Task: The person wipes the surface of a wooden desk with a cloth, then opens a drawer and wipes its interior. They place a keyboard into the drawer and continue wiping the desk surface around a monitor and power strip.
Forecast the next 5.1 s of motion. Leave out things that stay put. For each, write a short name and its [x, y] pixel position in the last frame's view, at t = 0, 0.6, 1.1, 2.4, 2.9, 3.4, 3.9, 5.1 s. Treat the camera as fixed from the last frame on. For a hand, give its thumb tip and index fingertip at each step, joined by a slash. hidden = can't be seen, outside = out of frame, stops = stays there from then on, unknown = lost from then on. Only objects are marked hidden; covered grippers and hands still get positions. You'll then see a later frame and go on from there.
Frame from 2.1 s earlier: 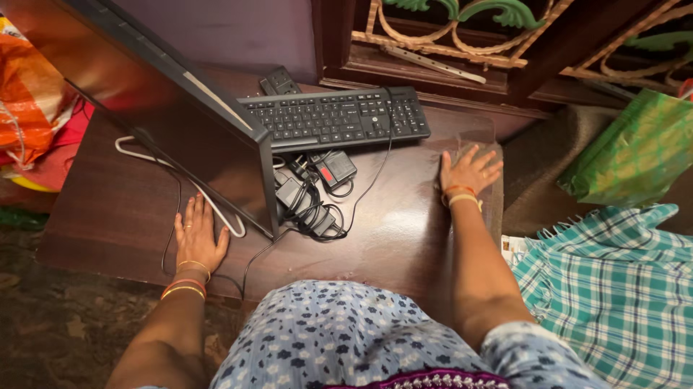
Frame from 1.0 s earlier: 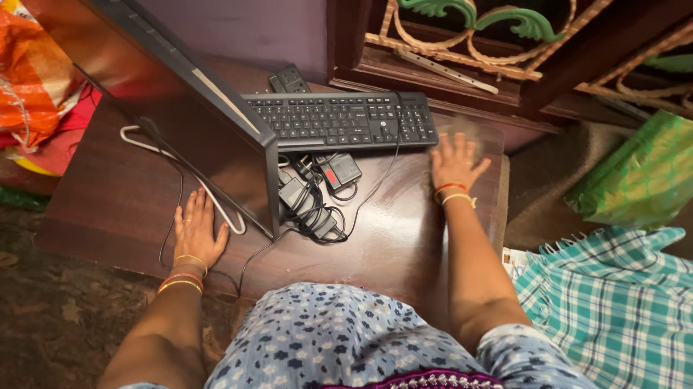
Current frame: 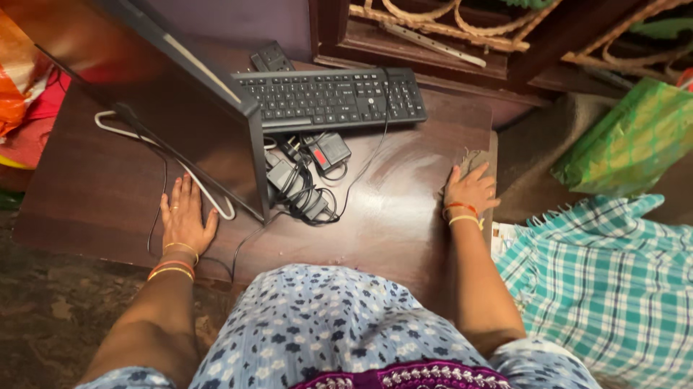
small brown cloth: [473, 168] [440, 213] [472, 255] [363, 242] [242, 235] [433, 257] [438, 234] [422, 217]
left hand: [216, 211]/[194, 180] [217, 214]/[194, 183] [233, 209]/[208, 180] [149, 208]/[114, 190] [144, 204]/[110, 186] [151, 201]/[118, 183] [149, 202]/[115, 184] [147, 203]/[111, 185]
right hand: [456, 168]/[490, 164] [403, 221]/[432, 209] [452, 255]/[479, 249] [356, 290]/[356, 247] [259, 266]/[241, 252] [453, 294]/[434, 261] [429, 268]/[425, 236] [431, 238]/[421, 214]

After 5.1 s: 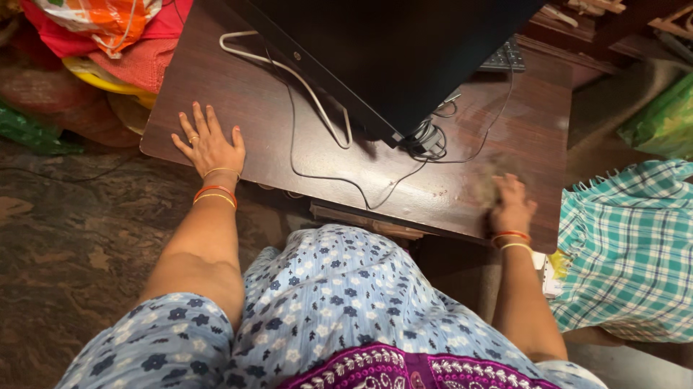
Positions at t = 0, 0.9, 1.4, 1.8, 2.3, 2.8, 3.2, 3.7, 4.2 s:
small brown cloth: [495, 182] [465, 176] [388, 172] [535, 206] [416, 199] [468, 213] [430, 213] [407, 204] [431, 240]
wooden sliding keyboard drawer: [374, 217] [374, 217] [374, 217] [374, 217] [374, 217] [379, 231] [385, 232] [390, 242] [381, 246]
left hand: [237, 130]/[207, 106] [238, 131]/[209, 108] [236, 132]/[207, 109] [236, 132]/[207, 108] [235, 134]/[205, 110] [308, 220]/[293, 214] [334, 210]/[322, 215] [305, 227]/[293, 225] [291, 239]/[280, 235]
right hand: [502, 203]/[494, 178] [447, 207]/[456, 180] [413, 199]/[388, 176] [519, 226]/[534, 202] [426, 233]/[413, 209] [456, 250]/[455, 221] [418, 248]/[418, 220] [406, 236]/[406, 210] [428, 276]/[424, 252]

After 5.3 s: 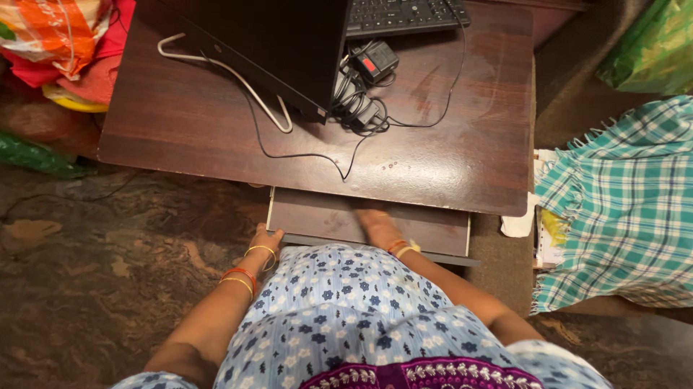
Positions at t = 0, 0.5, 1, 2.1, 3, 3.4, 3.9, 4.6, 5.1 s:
small brown cloth: [365, 206] hidden hidden [296, 213] [394, 229] [449, 226] [322, 215] [306, 210] [294, 207]
left hand: [281, 231]/[266, 228] [300, 231]/[287, 202] [312, 237]/[289, 204] [299, 221]/[281, 198] [315, 237]/[299, 202] [314, 237]/[299, 201] [305, 237]/[287, 203] [300, 240]/[280, 207] [298, 243]/[277, 212]
right hand: [367, 229]/[359, 213] [354, 199]/[356, 199] [340, 202]/[338, 192] [298, 233]/[285, 220] [390, 243]/[386, 236] [433, 228]/[438, 235] [324, 217]/[325, 222] [414, 216]/[429, 202] [304, 218]/[289, 207]

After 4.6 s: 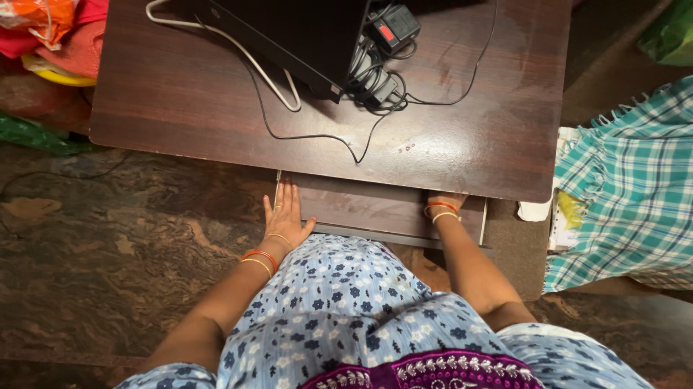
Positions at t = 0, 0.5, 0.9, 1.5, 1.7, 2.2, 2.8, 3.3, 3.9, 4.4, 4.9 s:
small brown cloth: [320, 188] [307, 184] [312, 187] [319, 191] [314, 216] [483, 205] [334, 216] [499, 231] [395, 217] [311, 218] [425, 208]
left hand: [314, 219]/[293, 184] [312, 222]/[290, 190] [312, 223]/[289, 185] [319, 229]/[286, 180] [316, 238]/[290, 181] [318, 237]/[299, 185] [319, 235]/[299, 183] [315, 234]/[294, 181] [315, 224]/[296, 182] [307, 212]/[291, 183] [321, 217]/[292, 183]
right hand: [432, 192]/[449, 177] [318, 196]/[302, 184] [415, 180]/[419, 172] [331, 202]/[316, 192] [332, 229]/[317, 223] [485, 212]/[476, 198] [342, 236]/[323, 220] [500, 237]/[500, 236] [391, 229]/[389, 223] [316, 233]/[309, 230] [422, 227]/[426, 209]

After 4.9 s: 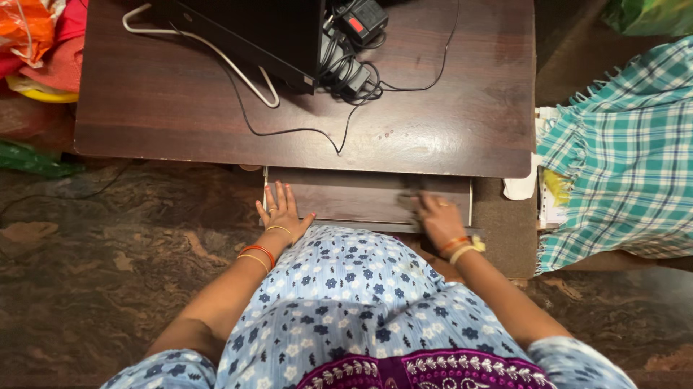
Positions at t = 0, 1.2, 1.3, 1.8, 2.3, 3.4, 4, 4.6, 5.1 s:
small brown cloth: [417, 198] hidden hidden hidden [365, 192] [467, 189] [323, 189] hidden hidden
left hand: [315, 216]/[285, 184] [325, 225]/[289, 185] [325, 225]/[289, 185] [326, 223]/[290, 183] [326, 223]/[290, 183] [325, 223]/[289, 183] [324, 223]/[289, 188] [316, 219]/[256, 186] [315, 223]/[260, 188]
right hand: [415, 216]/[417, 198] [334, 181]/[341, 172] [365, 170]/[371, 158] [425, 181]/[429, 175] [363, 214]/[356, 199] [464, 212]/[456, 190] [336, 210]/[313, 199] [412, 177]/[415, 156] [295, 176]/[296, 172]

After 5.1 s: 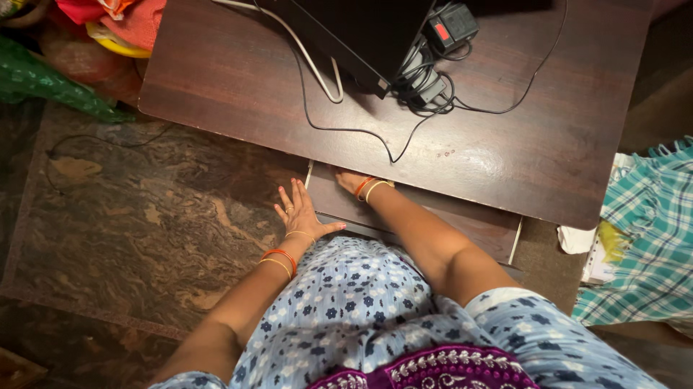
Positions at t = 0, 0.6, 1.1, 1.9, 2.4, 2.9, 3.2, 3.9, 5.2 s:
small brown cloth: hidden [340, 203] [489, 237] hidden hidden hidden hidden [507, 232] [490, 225]
left hand: [344, 229]/[297, 180] [341, 230]/[305, 174] [342, 229]/[310, 174] [351, 235]/[325, 172] [352, 236]/[325, 173] [351, 237]/[323, 172] stops
right hand: [334, 174]/[334, 169] [353, 227]/[346, 216] [492, 256]/[493, 251] [457, 212]/[467, 224] [354, 185]/[359, 180] [380, 176]/[390, 161] [444, 186]/[452, 172] [489, 249]/[494, 234] [465, 235]/[477, 220]

